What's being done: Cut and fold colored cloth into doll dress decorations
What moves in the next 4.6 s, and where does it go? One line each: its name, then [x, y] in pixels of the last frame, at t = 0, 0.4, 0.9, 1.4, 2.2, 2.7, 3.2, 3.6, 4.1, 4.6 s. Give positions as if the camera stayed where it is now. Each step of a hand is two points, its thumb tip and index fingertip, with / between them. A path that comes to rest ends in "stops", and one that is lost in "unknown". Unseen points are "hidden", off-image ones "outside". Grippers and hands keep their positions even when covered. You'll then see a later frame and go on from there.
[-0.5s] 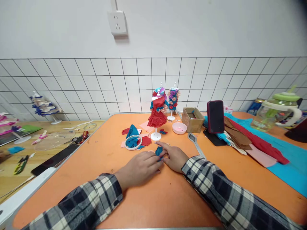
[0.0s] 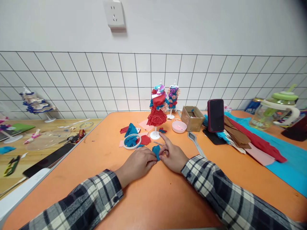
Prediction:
small teal cloth piece: [156, 152] [157, 151] [157, 153] [156, 155] [157, 154] [157, 156] [158, 156] [158, 157] [160, 158] [157, 154]
left hand: [156, 161]/[159, 163] [157, 159]/[157, 161] [158, 160]/[156, 162] [156, 158]/[156, 160] [156, 157]/[157, 162] [156, 158]/[157, 161] [156, 158]/[157, 162] [156, 158]/[157, 161] [156, 158]/[157, 160] [146, 157]/[144, 154]
right hand: [163, 157]/[160, 133] [162, 158]/[157, 138] [161, 159]/[154, 142] [161, 159]/[156, 140] [161, 159]/[155, 142] [160, 159]/[154, 143] [160, 159]/[156, 144] [160, 159]/[155, 146] [161, 159]/[155, 146] [162, 155]/[159, 135]

